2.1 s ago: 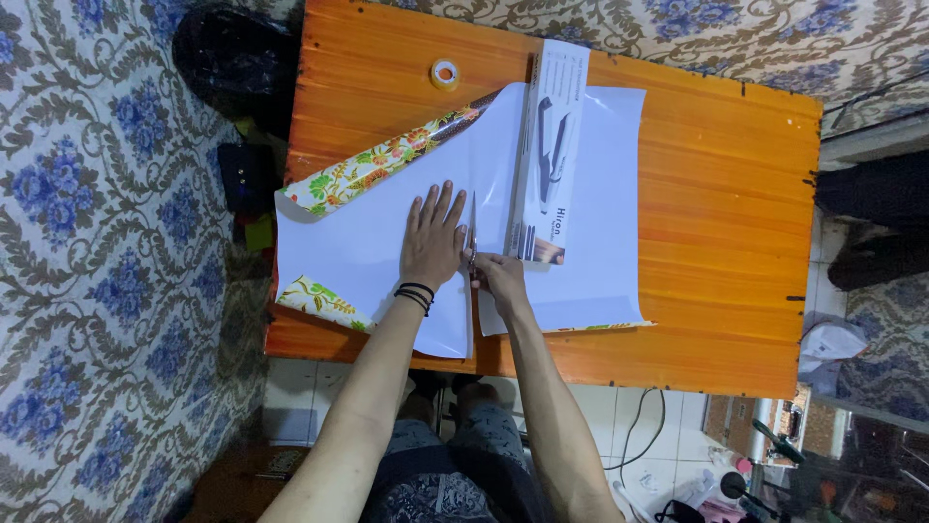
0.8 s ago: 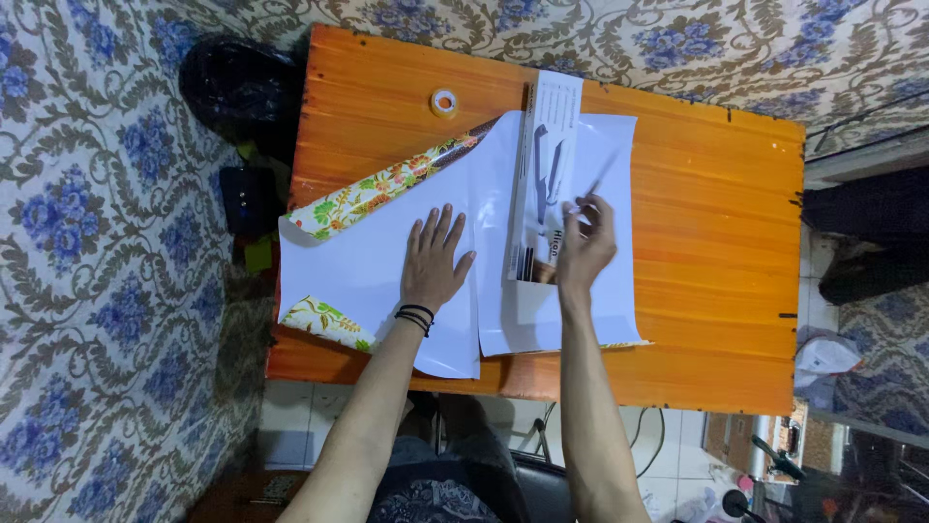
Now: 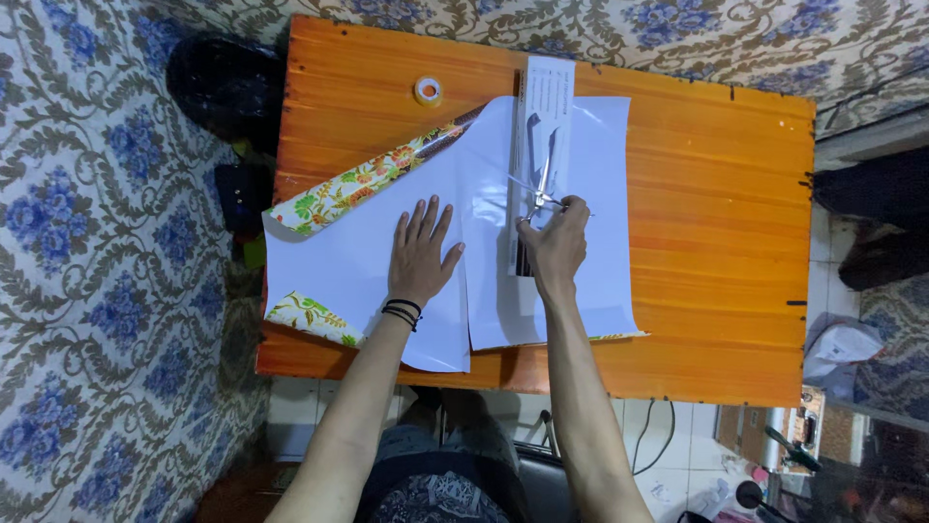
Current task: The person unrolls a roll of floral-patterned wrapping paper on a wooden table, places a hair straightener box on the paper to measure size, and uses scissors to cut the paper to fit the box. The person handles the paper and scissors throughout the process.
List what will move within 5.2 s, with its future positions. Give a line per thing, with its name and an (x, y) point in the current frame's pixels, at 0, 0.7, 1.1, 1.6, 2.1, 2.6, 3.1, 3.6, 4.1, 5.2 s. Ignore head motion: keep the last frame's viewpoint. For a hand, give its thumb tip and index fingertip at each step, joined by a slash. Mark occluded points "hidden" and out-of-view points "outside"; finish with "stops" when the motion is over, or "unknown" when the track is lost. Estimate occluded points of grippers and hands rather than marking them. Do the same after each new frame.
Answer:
metal scissors: (543, 198) (492, 259) (478, 271) (469, 260) (468, 256) (465, 254) (470, 250) (467, 252) (466, 246) (466, 233)
white hair straightener box: (543, 166) (595, 196) stops
left hand: (461, 246)/(448, 207) (474, 261)/(447, 209) (467, 264)/(448, 211) (468, 270)/(448, 214) (445, 255)/(445, 212) (440, 244)/(438, 211) (435, 251)/(435, 219) (435, 252)/(429, 213) stops
right hand: (522, 223)/(566, 204) (483, 276)/(481, 276) (475, 282)/(480, 301) (469, 272)/(469, 287) (466, 262)/(469, 276) (464, 263)/(465, 276) (466, 258)/(467, 269) (463, 261)/(464, 273) (462, 256)/(466, 270) (461, 244)/(467, 259)

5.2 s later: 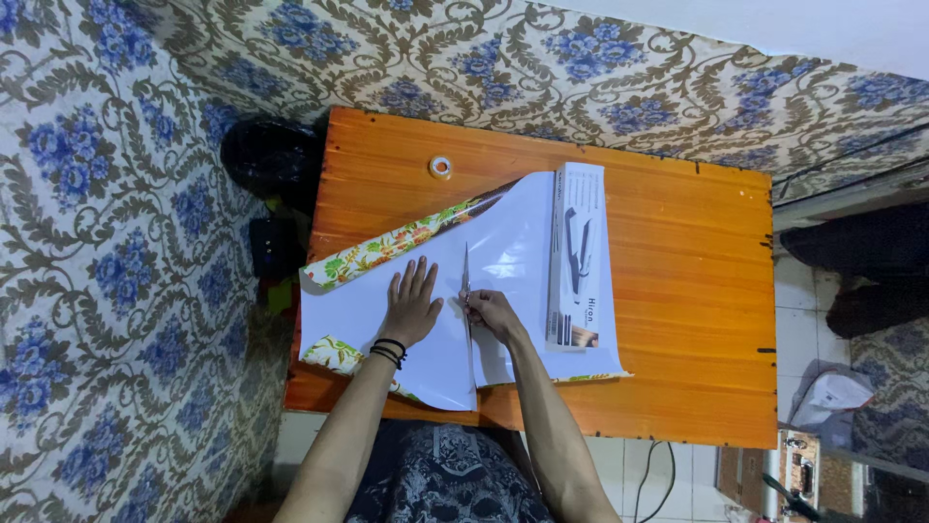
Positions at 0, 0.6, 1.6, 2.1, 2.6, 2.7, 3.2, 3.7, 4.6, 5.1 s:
metal scissors: (466, 285) (465, 281) (464, 281) (464, 281) (464, 277) (464, 274) (464, 270) (463, 267) (463, 259) (462, 251)
left hand: (439, 301)/(432, 265) (439, 301)/(432, 266) (437, 265)/(429, 200) (429, 274)/(423, 199) stops
right hand: (461, 294)/(467, 307) (460, 289)/(466, 302) (461, 288)/(465, 301) (462, 290)/(468, 305) (459, 286)/(463, 299) (460, 285)/(464, 297) (461, 282)/(463, 292) (458, 279)/(464, 292) (458, 268)/(472, 275) (459, 260)/(467, 270)

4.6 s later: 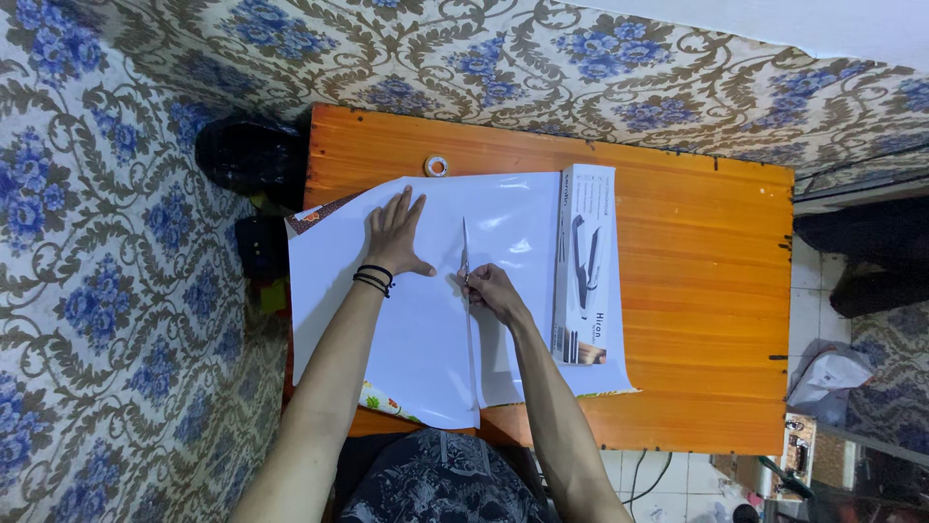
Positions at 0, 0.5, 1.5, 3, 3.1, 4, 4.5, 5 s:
metal scissors: (466, 261) (464, 252) (464, 241) (463, 224) (464, 222) (463, 215) (464, 219) (486, 275)
floral wrapping paper with white back: (438, 296) (438, 296) (439, 297) (435, 296) (436, 297) (434, 299) (401, 302) (386, 301)
right hand: (461, 272)/(475, 277) (461, 262)/(470, 273) (460, 252)/(467, 263) (458, 234)/(468, 245) (457, 232)/(468, 242) (456, 223)/(471, 232) (459, 227)/(472, 239) (483, 302)/(493, 296)

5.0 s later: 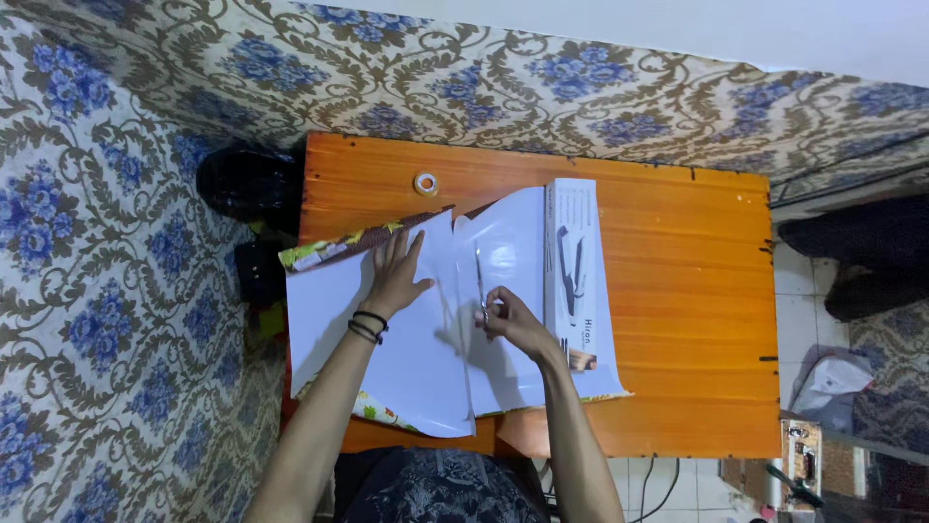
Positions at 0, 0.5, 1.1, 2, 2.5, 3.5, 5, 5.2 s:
metal scissors: (480, 289) (482, 326) (515, 343) (470, 395) (514, 410) (652, 348) stops
left hand: (432, 285)/(419, 233) (437, 370)/(432, 332) (381, 402)/(377, 397) (439, 435)/(439, 419) (505, 447)/(503, 431) (632, 411)/(637, 397) (386, 430)/(402, 409) (378, 419)/(392, 391)
right hand: (478, 315)/(488, 310) (477, 352)/(480, 350) (503, 368)/(507, 363) (461, 425)/(472, 417) (507, 429)/(513, 418) (660, 368)/(659, 371) (524, 384)/(527, 357) (435, 421)/(432, 383)

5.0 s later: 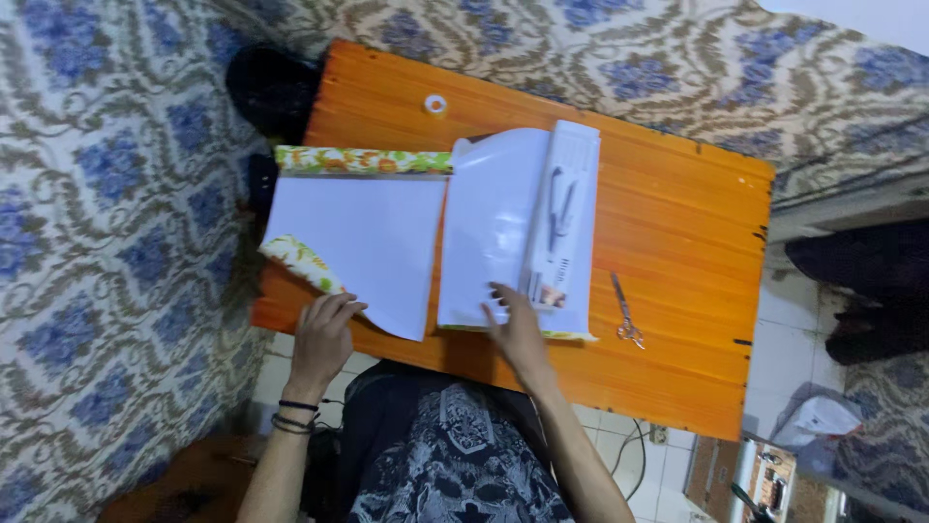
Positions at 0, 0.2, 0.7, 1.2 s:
left hand: (343, 325)/(362, 308) (340, 320)/(358, 297) (348, 293)/(348, 287) (348, 288)/(346, 285)
right hand: (484, 309)/(492, 285) (394, 334)/(398, 298) (397, 307)/(396, 303) (406, 284)/(407, 281)

